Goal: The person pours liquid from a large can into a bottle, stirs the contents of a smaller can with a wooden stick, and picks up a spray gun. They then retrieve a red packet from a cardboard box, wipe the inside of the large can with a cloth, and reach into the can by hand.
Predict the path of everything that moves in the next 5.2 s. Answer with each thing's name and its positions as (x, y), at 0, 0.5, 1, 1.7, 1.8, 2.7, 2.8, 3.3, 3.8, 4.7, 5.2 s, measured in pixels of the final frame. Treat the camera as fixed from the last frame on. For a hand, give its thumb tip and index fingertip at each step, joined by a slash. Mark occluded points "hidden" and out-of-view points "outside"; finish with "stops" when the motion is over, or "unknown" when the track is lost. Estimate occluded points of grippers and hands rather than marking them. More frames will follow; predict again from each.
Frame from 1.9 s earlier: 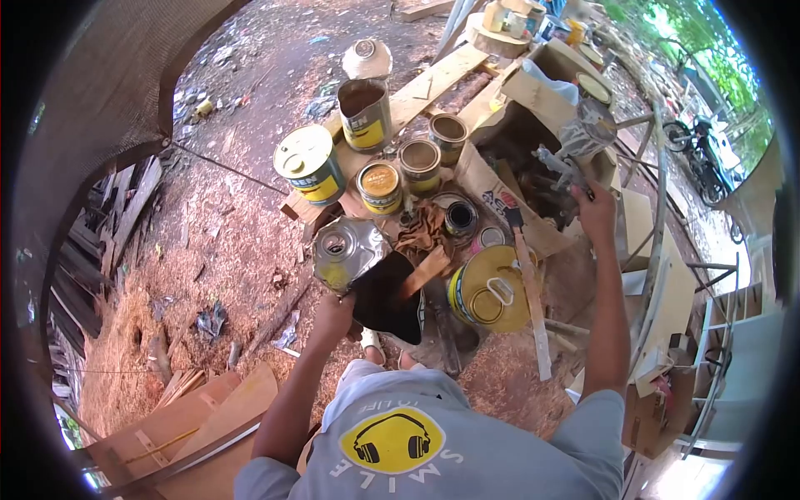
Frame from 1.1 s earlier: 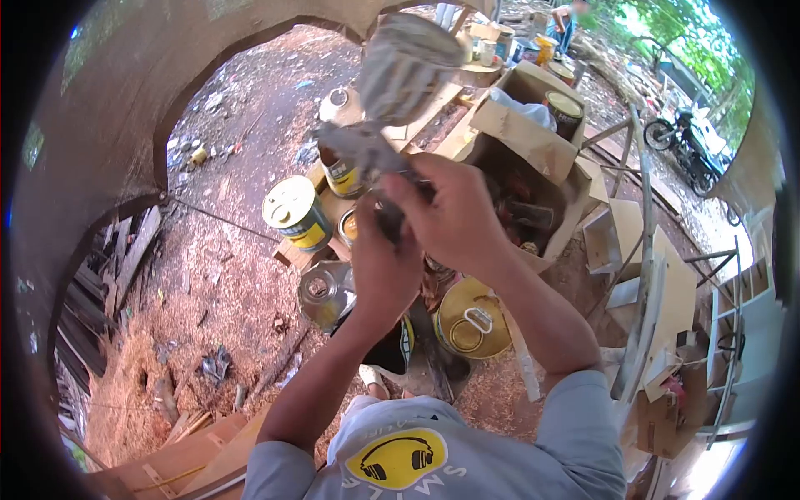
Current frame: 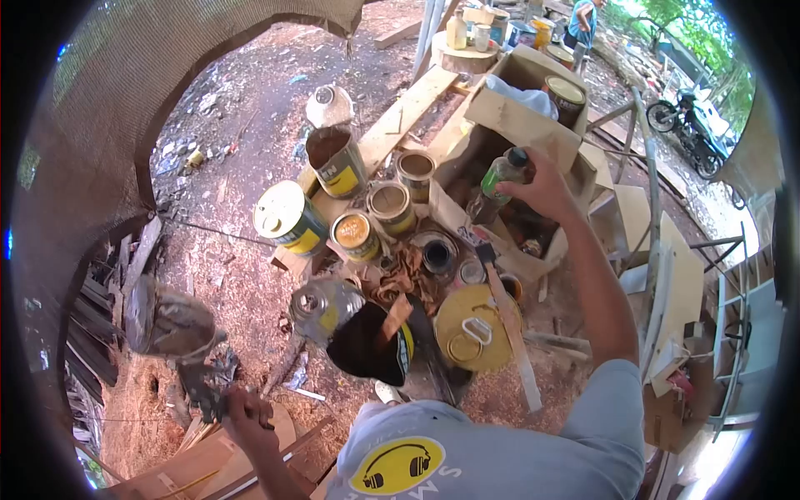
metal spray gun with paint cup: (185, 347) (256, 374) (334, 399) (316, 420) (316, 418) (293, 411) (296, 411) (306, 409) (313, 406) stops
small glass bottle with green label: (498, 185) (431, 394) (414, 382) (382, 426) (380, 426) (355, 422) (357, 422) (365, 424) (370, 422) (378, 425) (381, 409)
black bottle cap: (518, 156) (432, 396) (405, 395) (385, 459) (383, 462) (348, 461) (349, 462) (360, 461) (368, 460) (385, 469) (477, 336)
round metal spray gun cup lid: (142, 314) (239, 331) (338, 374) (282, 398) (281, 395) (265, 392) (267, 391) (281, 389) (288, 385) (296, 382) (290, 386)
left hand: (233, 388)/(240, 405) (283, 420)/(281, 426) (339, 436)/(342, 448) (350, 447)/(347, 432) (352, 444)/(348, 429) (329, 436)/(333, 428) (331, 437)/(334, 429) (339, 436)/(346, 428) (346, 434)/(348, 427) (355, 433)/(361, 424) (350, 435)/(351, 429)
right hand: (501, 188)/(511, 159) (422, 420)/(426, 391) (402, 411)/(408, 393) (369, 474)/(381, 465) (368, 477)/(379, 468) (336, 477)/(355, 471) (339, 478)/(355, 471) (361, 476)/(362, 466) (385, 479)/(373, 470) (399, 487)/(382, 489) (475, 351)/(483, 338)

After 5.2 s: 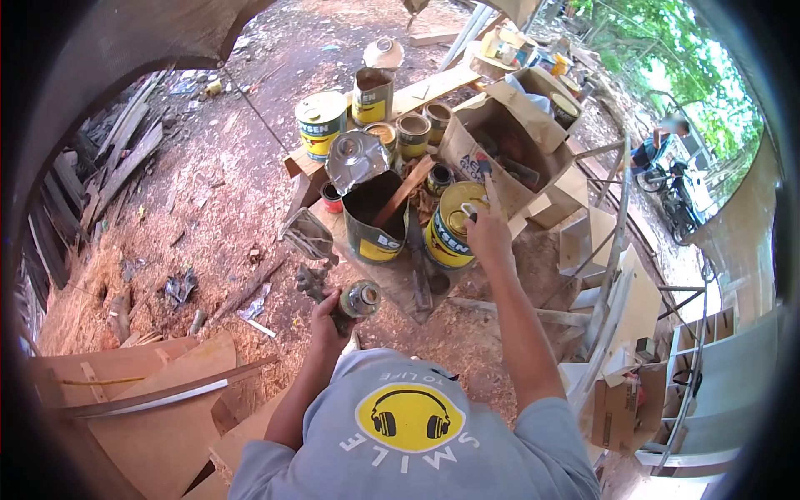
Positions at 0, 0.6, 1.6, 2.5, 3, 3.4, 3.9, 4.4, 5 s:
metal spray gun with paint cup: (310, 252) (304, 254) (321, 285) (334, 297) (351, 285) (355, 274) (358, 267) (339, 265) (268, 248)
small glass bottle with green label: (358, 301) (381, 293) (404, 270) stops
round metal spray gun cup lid: (296, 221) (288, 218) (358, 258) (364, 274) (452, 301) (462, 324) (473, 332) (478, 334) (477, 338)
left hand: (334, 293)/(336, 289) (326, 293)/(332, 293) (325, 330)/(321, 324) (340, 333)/(336, 341) (334, 326)/(326, 324) (335, 315)/(324, 311) (329, 305)/(322, 301) (321, 295)/(314, 309) (251, 291)/(228, 276)
right hand: (472, 221)/(480, 211) (375, 307)/(381, 272) (405, 274)/(420, 245) (351, 283)/(357, 260) (456, 289)/(448, 280) (469, 311)/(462, 306) (483, 319)/(476, 315) stops

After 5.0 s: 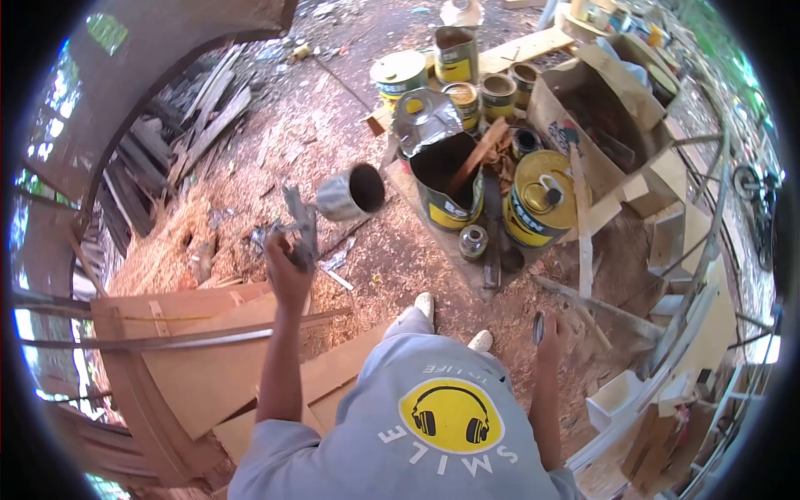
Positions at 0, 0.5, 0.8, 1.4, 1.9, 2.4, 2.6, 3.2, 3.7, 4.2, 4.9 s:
metal spray gun with paint cup: (324, 207) (250, 146) (247, 137) (232, 136) (238, 144) (253, 151) (250, 155) (248, 159) (264, 159) (278, 142) (323, 131)
round metal spray gun cup lid: (539, 329) (532, 307) (545, 265) (547, 167) (552, 172) stops
left hand: (303, 247)/(280, 232) (234, 161)/(234, 158) (231, 137)/(229, 141) (220, 135)/(220, 141) (225, 148)/(223, 152) (242, 161)/(237, 161) (234, 157)/(233, 161) (235, 164)/(233, 167) (256, 180)/(249, 173) (269, 150)/(260, 141) (302, 151)/(300, 141)
right hand: (548, 315)/(543, 310) (547, 296)/(544, 293) (563, 248)/(553, 234) (532, 162)/(546, 143) (548, 238)/(551, 241) (481, 335)/(477, 344) (460, 352)/(453, 359) (457, 309)/(454, 313) (449, 330)/(445, 335) (457, 298)/(455, 304) (450, 334)/(447, 339)

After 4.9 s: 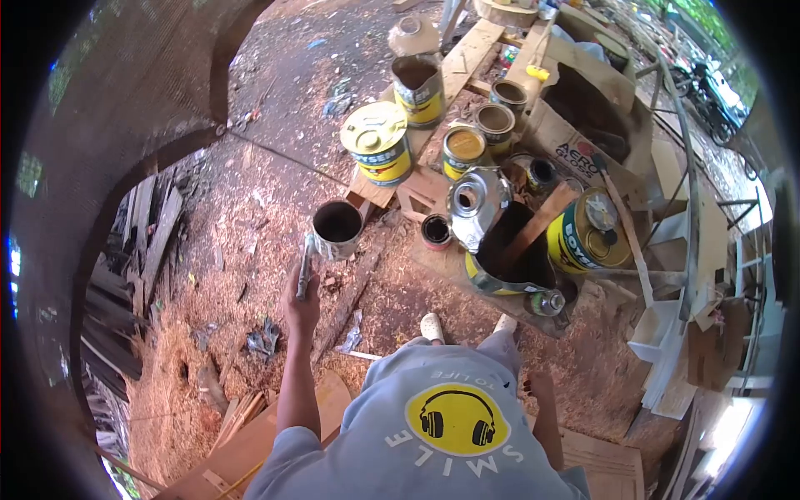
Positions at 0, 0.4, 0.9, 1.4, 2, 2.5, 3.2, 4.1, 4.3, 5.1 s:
metal spray gun with paint cup: (325, 244) (375, 168) (620, 142) (717, 309) (720, 349) (731, 315) (659, 74) hidden hidden hidden
left hand: (312, 279)/(301, 267) (358, 214)/(335, 210) (594, 200)/(577, 182) (692, 340)/(696, 307) (689, 378)/(699, 355) (718, 345)/(726, 337) (659, 110)/(656, 104) (591, 126)/(585, 122) (612, 122)/(606, 116) (720, 274)/(716, 268)
right hand: (530, 373)/(527, 377) (527, 380)/(523, 387) (531, 401)/(527, 408) (605, 385)/(598, 394) (707, 368)/(699, 366) (716, 350)/(718, 349) (690, 351)/(687, 357) (674, 326)/(669, 331) (673, 342)/(668, 346) (715, 371)/(713, 371)

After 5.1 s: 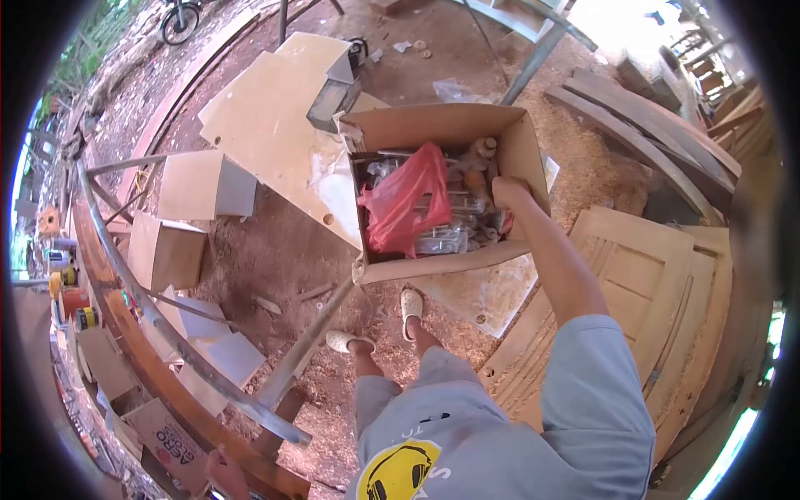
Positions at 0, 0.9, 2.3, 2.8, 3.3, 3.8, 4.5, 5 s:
red plastic hardware packet: (505, 222) (503, 208) (356, 251) (436, 212) (455, 228) (464, 235) (575, 307) (508, 281)
red plastic hardware packet: hidden hidden hidden (482, 213) (501, 247) (560, 235) (567, 339) (543, 354)
left hand: (226, 449)/(222, 450) (506, 219)/(495, 192) (355, 259)/(346, 247) (462, 223)/(456, 212) (486, 248)/(475, 222) (456, 233)/(458, 226) (577, 316)/(573, 301) (505, 259)/(508, 256)
right hand: (501, 198)/(500, 194) (544, 174)/(536, 193) (495, 181)/(499, 184) (474, 286)/(474, 273) (544, 274)/(547, 270) (570, 259)/(563, 241) (576, 340)/(565, 315) (544, 350)/(542, 351)

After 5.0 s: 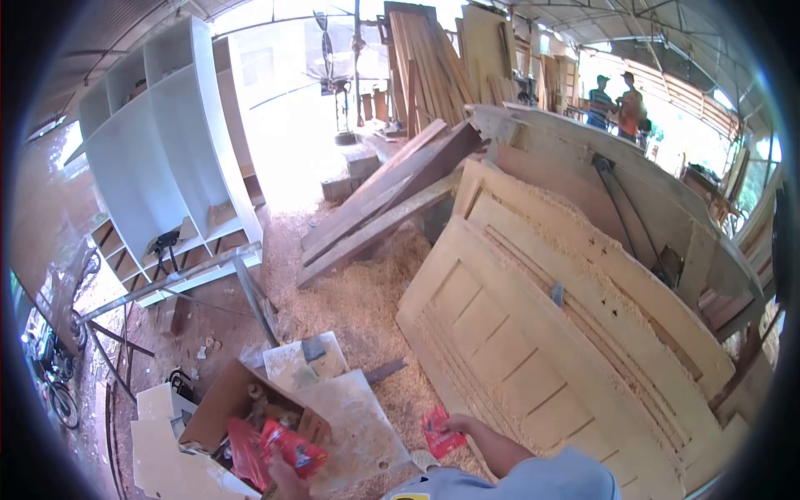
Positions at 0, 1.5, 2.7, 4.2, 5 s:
red plastic hardware packet: (294, 450) (311, 438) hidden hidden hidden
left hand: (272, 445)/(280, 440) (289, 434)/(297, 430) (334, 461)/(339, 466) outside outside
right hand: (437, 429)/(439, 431) (429, 332)/(424, 338) (504, 149)/(499, 158) outside unknown

